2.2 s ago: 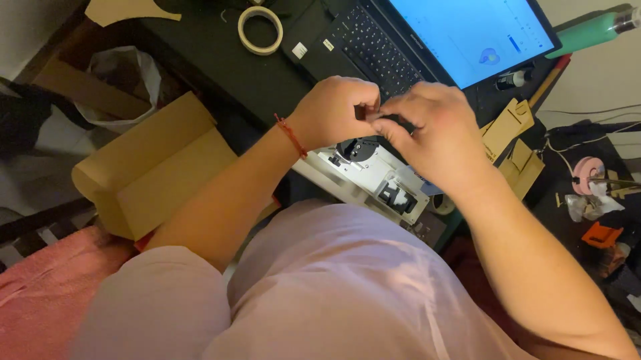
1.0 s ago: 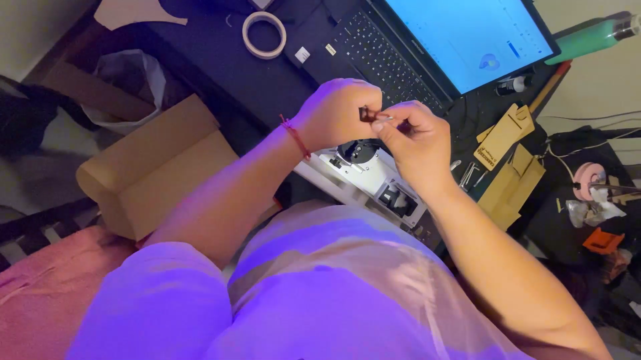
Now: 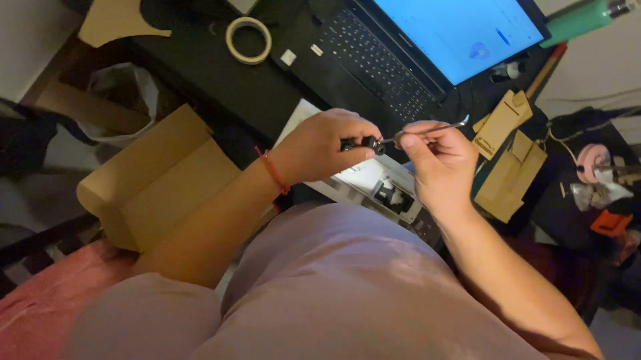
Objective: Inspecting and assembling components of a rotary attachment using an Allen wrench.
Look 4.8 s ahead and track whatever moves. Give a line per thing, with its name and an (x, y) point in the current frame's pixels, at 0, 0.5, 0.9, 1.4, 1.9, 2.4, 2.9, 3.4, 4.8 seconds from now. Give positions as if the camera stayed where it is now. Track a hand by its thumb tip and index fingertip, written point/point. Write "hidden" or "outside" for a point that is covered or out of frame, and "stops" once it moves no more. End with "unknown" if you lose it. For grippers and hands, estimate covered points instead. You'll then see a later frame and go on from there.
silver Allen wrench: (433, 130) (499, 203) (567, 270) (623, 316) (611, 321) (620, 328) (604, 311) (592, 313) (565, 291)
small black chuck jaw: (371, 144) (439, 199) (508, 245) (544, 310) (532, 320) (536, 315) (552, 318) (551, 323) (395, 221)
left hand: (371, 150)/(376, 140) (441, 210)/(452, 195) (507, 254)/(522, 241) (553, 310)/(552, 303) (531, 314)/(541, 305) (536, 310)/(545, 300) (560, 322)/(555, 294) (558, 321)/(552, 321) (404, 224)/(398, 224)
right hand: (404, 135)/(410, 126) (462, 201)/(471, 195) (532, 253)/(540, 251) (598, 314)/(598, 310) (583, 318)/(597, 325) (591, 329)/(599, 327) (576, 313)/(579, 311) (571, 315)/(573, 312) (547, 296)/(552, 303)

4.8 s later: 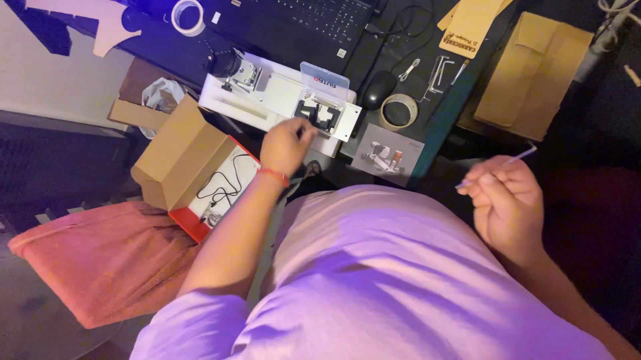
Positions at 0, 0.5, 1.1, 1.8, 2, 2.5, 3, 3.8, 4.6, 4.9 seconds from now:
silver Allen wrench: (501, 165) (511, 181) (499, 174) (483, 171) (481, 175) (326, 108) (178, 45) hidden (184, 42) (190, 46)
small black chuck jaw: (302, 131) (309, 107) hidden hidden hidden hidden hidden hidden hidden hidden
left hand: (314, 132)/(311, 135) (302, 109)/(312, 98) (311, 125)/(326, 109) (326, 110)/(324, 111) (309, 115)/(314, 114) (215, 100)/(196, 71) (233, 79)/(202, 23) (237, 71)/(228, 50) (232, 65)/(230, 55) (225, 59)/(226, 58)
right hand: (480, 178)/(484, 184) (493, 190)/(490, 190) (483, 185)/(478, 180) (470, 183)/(462, 185) (469, 179)/(457, 179) (331, 105)/(343, 59) (188, 35)/(179, 29) (166, 49)/(186, 39) (189, 37)/(190, 32) (197, 41)/(198, 39)

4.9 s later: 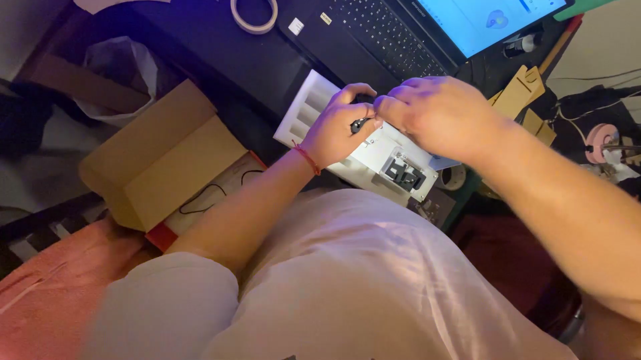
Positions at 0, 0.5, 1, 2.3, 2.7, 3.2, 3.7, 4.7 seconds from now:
silver Allen wrench: (373, 113) (374, 102) (385, 109) (373, 106) (386, 108) (389, 115) (375, 105) (385, 104)
left hand: (378, 122)/(379, 120) (369, 114)/(376, 117) (385, 120)/(372, 115) (372, 110)/(344, 114) (379, 113)/(377, 118) (379, 118)/(378, 121) (380, 117)/(372, 110) (378, 115)/(353, 118)
right hand: (391, 114)/(389, 110) (393, 104)/(371, 104) (387, 127)/(394, 88) (382, 107)/(383, 123) (387, 133)/(395, 89) (425, 81)/(394, 70) (379, 108)/(381, 107) (385, 115)/(398, 112)

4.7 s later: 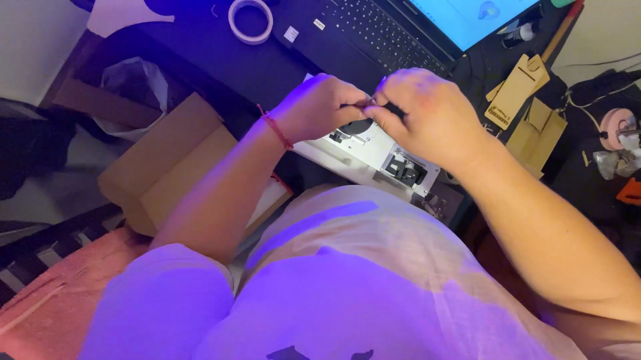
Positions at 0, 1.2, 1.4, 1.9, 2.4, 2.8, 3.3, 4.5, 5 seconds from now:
silver Allen wrench: (372, 100) (381, 98) (385, 91) (382, 104) (376, 98) (368, 104) (380, 104) (380, 109) (392, 109)
left hand: (367, 112)/(343, 116) (371, 109)/(363, 106) (372, 113)/(363, 106) (374, 116)/(366, 114) (374, 114)/(359, 111) (367, 116)/(348, 115) (364, 116)/(368, 116) (369, 111)/(361, 114) (342, 113)/(340, 119)
right hand: (370, 110)/(383, 107) (373, 101)/(379, 82) (378, 101)/(386, 80) (411, 94)/(377, 92) (389, 96)/(390, 104) (368, 99)/(352, 84) (378, 107)/(382, 125) (382, 98)/(389, 101) (398, 103)/(405, 94)

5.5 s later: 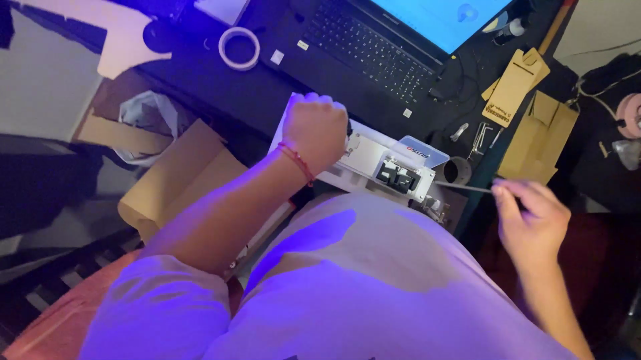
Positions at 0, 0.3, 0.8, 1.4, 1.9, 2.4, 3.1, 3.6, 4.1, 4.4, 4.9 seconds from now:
silver Allen wrench: (469, 188) (465, 199) (480, 207) (475, 210) (472, 215) (462, 215) (448, 212) (441, 209) (465, 226) (479, 232) (489, 229)
left hand: (337, 130)/(333, 123) (336, 136)/(327, 123) (322, 124)/(321, 121) (330, 132)/(321, 121) (326, 121)/(321, 122) (334, 128)/(324, 125) (336, 127)/(324, 124) (338, 131)/(327, 124) (400, 192)/(379, 191) (393, 181)/(385, 184) (371, 177)/(373, 173)
right hand: (496, 185)/(495, 186) (492, 198)/(489, 198) (506, 208)/(501, 206) (501, 213)/(495, 210) (494, 217)/(491, 216) (483, 220)/(480, 215) (471, 215)/(466, 213) (463, 215)/(460, 211) (505, 224)/(493, 227) (511, 230)/(502, 232) (517, 225)/(510, 228)

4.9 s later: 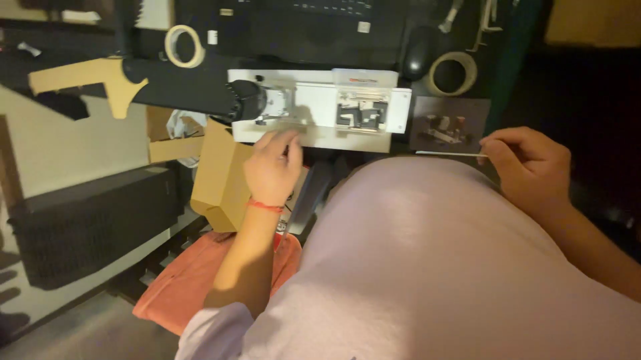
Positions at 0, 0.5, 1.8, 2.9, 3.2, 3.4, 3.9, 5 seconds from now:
silver Allen wrench: (453, 154) (352, 144) hidden hidden (202, 112) (226, 113) (199, 114) (212, 108)
left hand: (292, 141)/(298, 134) (240, 124)/(230, 113) (261, 109)/(237, 79) (244, 127)/(211, 79) (211, 117)/(215, 121) (228, 118)/(221, 122) (214, 117)/(212, 104) (211, 117)/(213, 111)
right hand: (490, 139)/(482, 145) (376, 140)/(379, 142) (225, 123)/(217, 125) (204, 104)/(199, 114) (187, 119)/(178, 128) (157, 95)/(149, 96) (195, 112)/(195, 114) (140, 126)/(145, 92)

